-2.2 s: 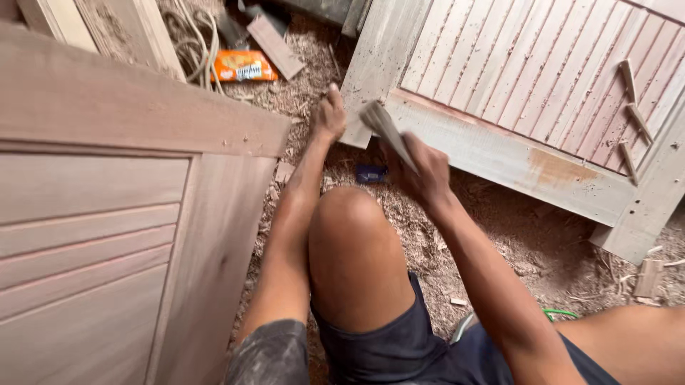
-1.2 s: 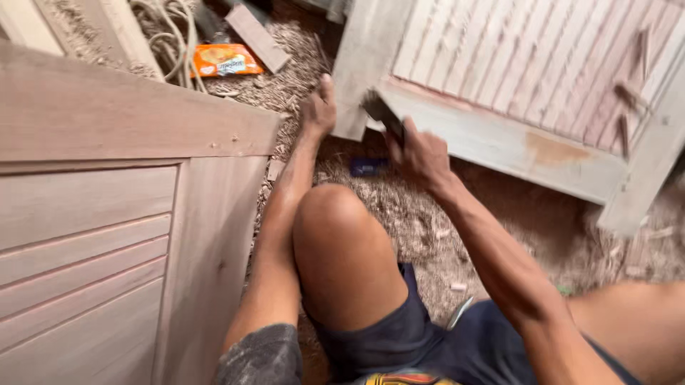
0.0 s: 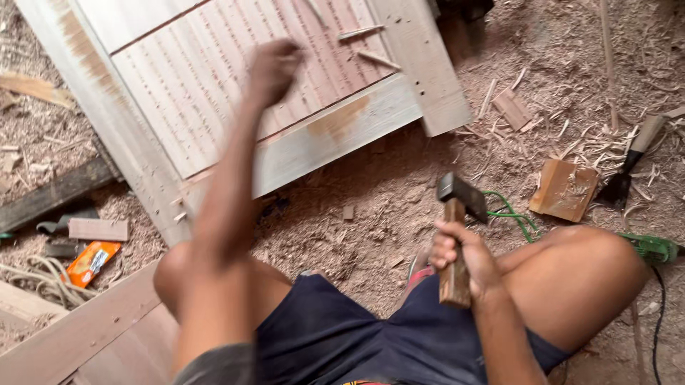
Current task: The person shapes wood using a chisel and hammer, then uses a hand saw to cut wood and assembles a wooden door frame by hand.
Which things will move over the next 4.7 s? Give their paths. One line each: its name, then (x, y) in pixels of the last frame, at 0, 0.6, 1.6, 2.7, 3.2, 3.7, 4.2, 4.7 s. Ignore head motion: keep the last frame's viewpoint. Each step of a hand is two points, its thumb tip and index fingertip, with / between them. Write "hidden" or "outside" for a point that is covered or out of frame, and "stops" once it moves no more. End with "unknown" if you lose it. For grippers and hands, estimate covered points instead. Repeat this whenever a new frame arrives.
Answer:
hatchet-style hammer with wooden handle: (457, 222) (470, 233) (541, 180) (439, 110) (498, 197) (504, 204) (517, 199) (521, 197)
small wooden peg: (379, 60) (401, 83) (414, 86) stops
small wooden peg: (361, 32) (361, 32) (361, 32) (361, 32) (361, 32) (387, 63) (414, 95) hidden
left hand: (305, 47)/(306, 46) (394, 84)/(386, 86) (303, 114)/(273, 99) (301, 129)/(280, 104) (299, 119)/(279, 98) (341, 70)/(336, 73) (395, 101)/(384, 107) (407, 99)/(423, 88)
right hand: (442, 222)/(448, 230) (455, 233)/(455, 231) (470, 138)/(462, 135) (437, 114)/(447, 127) (484, 191)/(482, 198) (491, 201)/(486, 205) (504, 197)/(500, 203) (508, 195)/(503, 199)

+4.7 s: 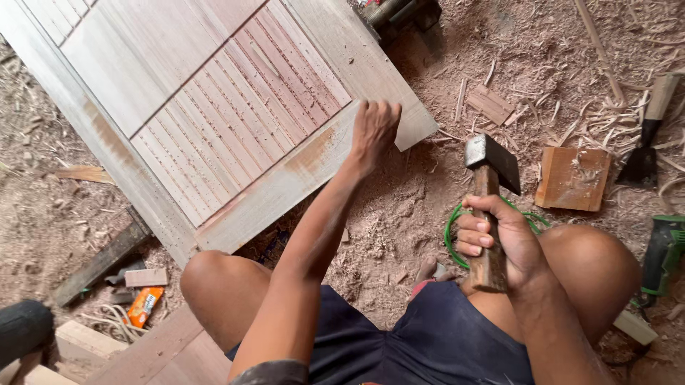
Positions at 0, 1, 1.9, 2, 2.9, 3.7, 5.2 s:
hatchet-style hammer with wooden handle: (488, 200) (393, 134) (512, 204) (462, 179) (464, 105) (517, 192) (430, 123)
left hand: (382, 116)/(395, 101) (309, 156)/(277, 150) (310, 158)/(277, 151) (309, 159)/(276, 152) (334, 178)/(282, 149) (309, 190)/(291, 146) (312, 146)/(293, 135)
right hand: (475, 199)/(470, 205) (387, 149)/(406, 139) (453, 217)/(451, 158) (407, 166)/(410, 124) (427, 109)/(424, 125) (439, 213)/(527, 143) (417, 132)/(440, 139)

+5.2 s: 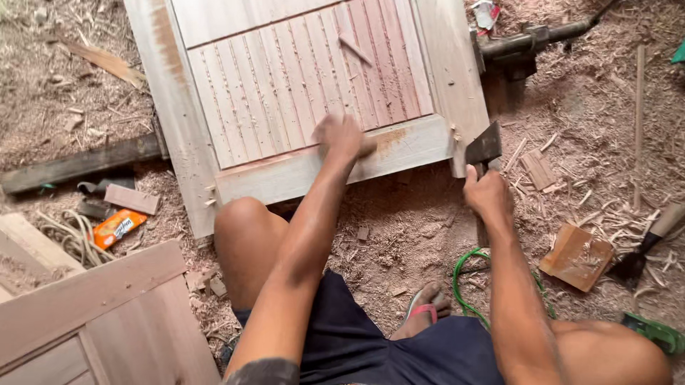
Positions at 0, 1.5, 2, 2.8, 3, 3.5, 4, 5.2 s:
hatchet-style hammer with wooden handle: (483, 166) (443, 203) (410, 242) stops
small wooden peg: (355, 51) (368, 274) (426, 302) (554, 363) (556, 369) outside outside hidden
left hand: (367, 139)/(349, 121) (375, 261)/(372, 258) (170, 284)/(193, 246) outside (96, 198)/(79, 194) unknown
right hand: (470, 169)/(483, 184) (423, 190)/(419, 194) (365, 237)/(364, 222) (535, 372)/(549, 380) (541, 381)/outside outside outside outside

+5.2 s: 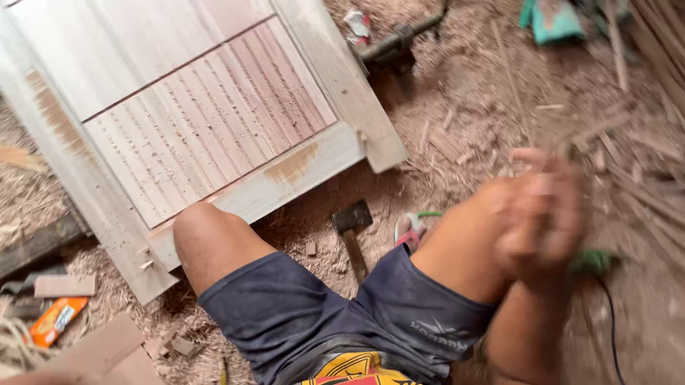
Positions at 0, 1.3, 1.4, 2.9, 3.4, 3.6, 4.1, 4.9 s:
metal bar clamp with crank handle: (396, 45) (396, 45) (396, 45) (404, 38) (405, 32) (405, 36) (406, 49) (407, 54)
left hand: (143, 230)/(65, 190) (256, 193)/(255, 186) (298, 208)/(291, 200) (387, 110)/(349, 72) (388, 109)/(348, 65) stops
right hand: (530, 186)/(516, 167) (383, 168)/(381, 145) (388, 168)/(386, 144) outside outside outside (446, 36)/(468, 35) (445, 43)/(457, 47)

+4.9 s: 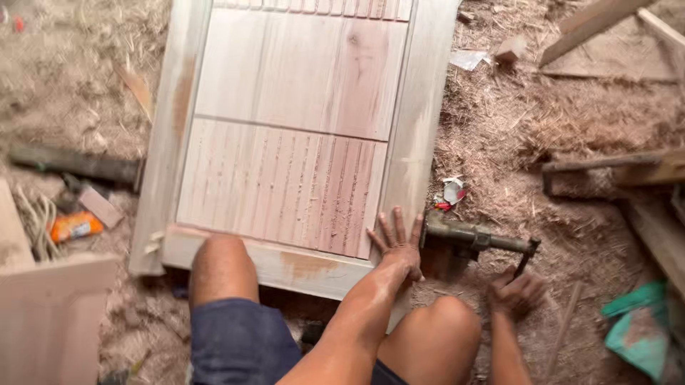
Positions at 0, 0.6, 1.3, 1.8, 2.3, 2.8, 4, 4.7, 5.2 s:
left hand: (422, 278)/(415, 212) (424, 278)/(413, 212) (424, 277)/(415, 213) (425, 281)/(417, 215) (424, 279)/(418, 214) (424, 282)/(418, 216) (419, 282)/(413, 217) (414, 256)/(413, 203) (336, 229)/(347, 199)
right hand: (516, 264)/(526, 273) (551, 189)/(540, 197) (593, 303)/(570, 301) (526, 244)/(560, 244) (595, 294)/(585, 286) (583, 237)/(576, 222) (592, 240)/(576, 218) outside (428, 270)/(436, 262)

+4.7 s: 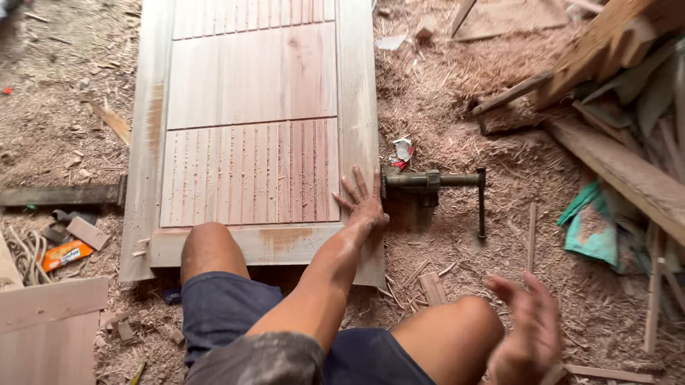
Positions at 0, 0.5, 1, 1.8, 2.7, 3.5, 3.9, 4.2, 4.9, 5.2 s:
left hand: (387, 217)/(374, 167) (308, 200)/(313, 172) (139, 277)/(129, 292) (152, 231)/(140, 239) (164, 264)/(155, 247) (150, 236)/(167, 241) (154, 241)/(168, 243) (152, 248)/(164, 250) (136, 257)/(145, 278) (130, 258)/(147, 274)
right hand: (520, 307)/(520, 284) (396, 218)/(404, 213) (394, 211)/(394, 223) (402, 221)/(410, 236) (369, 240)/(390, 243) (365, 249)/(418, 236) (368, 253)/(413, 238) (373, 256)/(407, 249) (389, 274)/(395, 275) (370, 288)/(396, 288)

